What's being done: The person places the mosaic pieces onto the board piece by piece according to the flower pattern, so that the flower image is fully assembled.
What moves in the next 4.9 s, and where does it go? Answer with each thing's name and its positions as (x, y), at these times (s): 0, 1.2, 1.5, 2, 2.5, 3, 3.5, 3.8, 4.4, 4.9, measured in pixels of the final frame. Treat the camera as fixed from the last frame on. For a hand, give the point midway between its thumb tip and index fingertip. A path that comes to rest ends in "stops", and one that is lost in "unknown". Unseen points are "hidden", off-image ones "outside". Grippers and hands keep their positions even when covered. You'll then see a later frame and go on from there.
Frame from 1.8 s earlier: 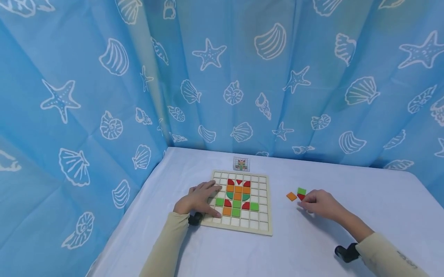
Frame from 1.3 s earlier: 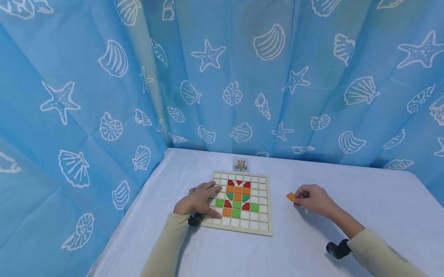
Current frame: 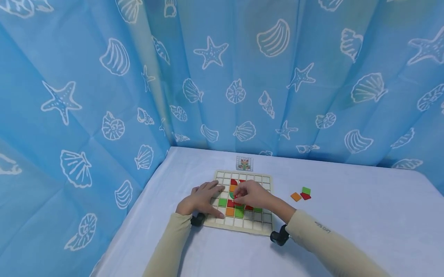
red quarter-circle mosaic tile: (234, 198) hidden hidden (220, 208) (220, 209) (220, 211) (220, 212) (220, 218) (221, 223) (221, 218)
right hand: (237, 196) (222, 205) (222, 202) (220, 206) (219, 205) (221, 200) (218, 203) (217, 202) (223, 212) (219, 213)

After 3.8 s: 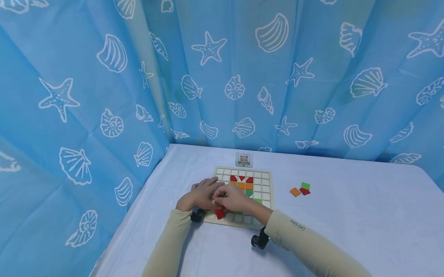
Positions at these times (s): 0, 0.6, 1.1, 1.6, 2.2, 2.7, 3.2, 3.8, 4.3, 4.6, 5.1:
red quarter-circle mosaic tile: (220, 214) (221, 219) (220, 214) (219, 216) (227, 191) (221, 205) stops
right hand: (217, 198) (223, 208) (219, 210) (217, 210) (229, 192) (223, 204) (226, 204) (223, 206) (224, 206) (223, 205) (224, 201)

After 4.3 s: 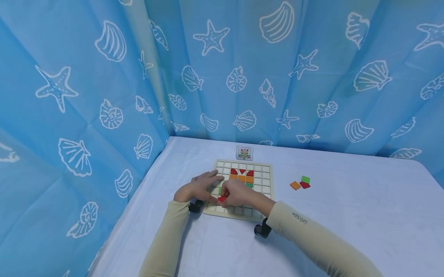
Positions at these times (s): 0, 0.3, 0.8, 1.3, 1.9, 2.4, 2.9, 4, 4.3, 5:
right hand: (225, 199) (224, 199) (224, 195) (225, 196) (227, 194) (257, 178) (294, 175) (299, 184) (295, 184) (294, 185)

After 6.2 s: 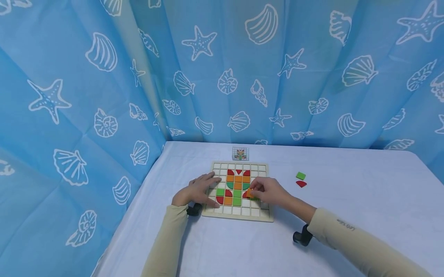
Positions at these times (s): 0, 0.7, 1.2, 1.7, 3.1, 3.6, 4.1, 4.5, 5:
orange square mosaic tile: (249, 193) (245, 202) stops
red quarter-circle mosaic tile: (301, 184) (301, 184) (301, 184) (301, 184) (301, 184) (298, 184) (287, 189) (270, 191) (255, 203)
right hand: (252, 189) (246, 200) (247, 199) (265, 186) (297, 186) (294, 184) (286, 186) (269, 189) (257, 198)

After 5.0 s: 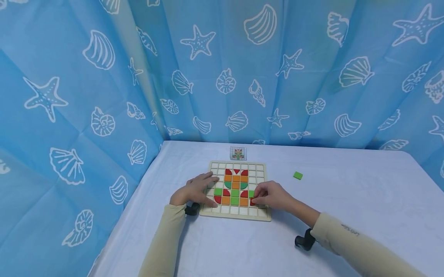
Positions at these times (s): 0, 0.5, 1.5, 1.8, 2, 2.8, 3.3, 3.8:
green square mosaic tile: (298, 175) (298, 175) (298, 175) (298, 175) (298, 175) (298, 175) (280, 176) (246, 194)
right hand: (255, 197) (253, 200) (262, 188) (277, 174) (287, 169) (296, 173) (280, 172) (248, 190)

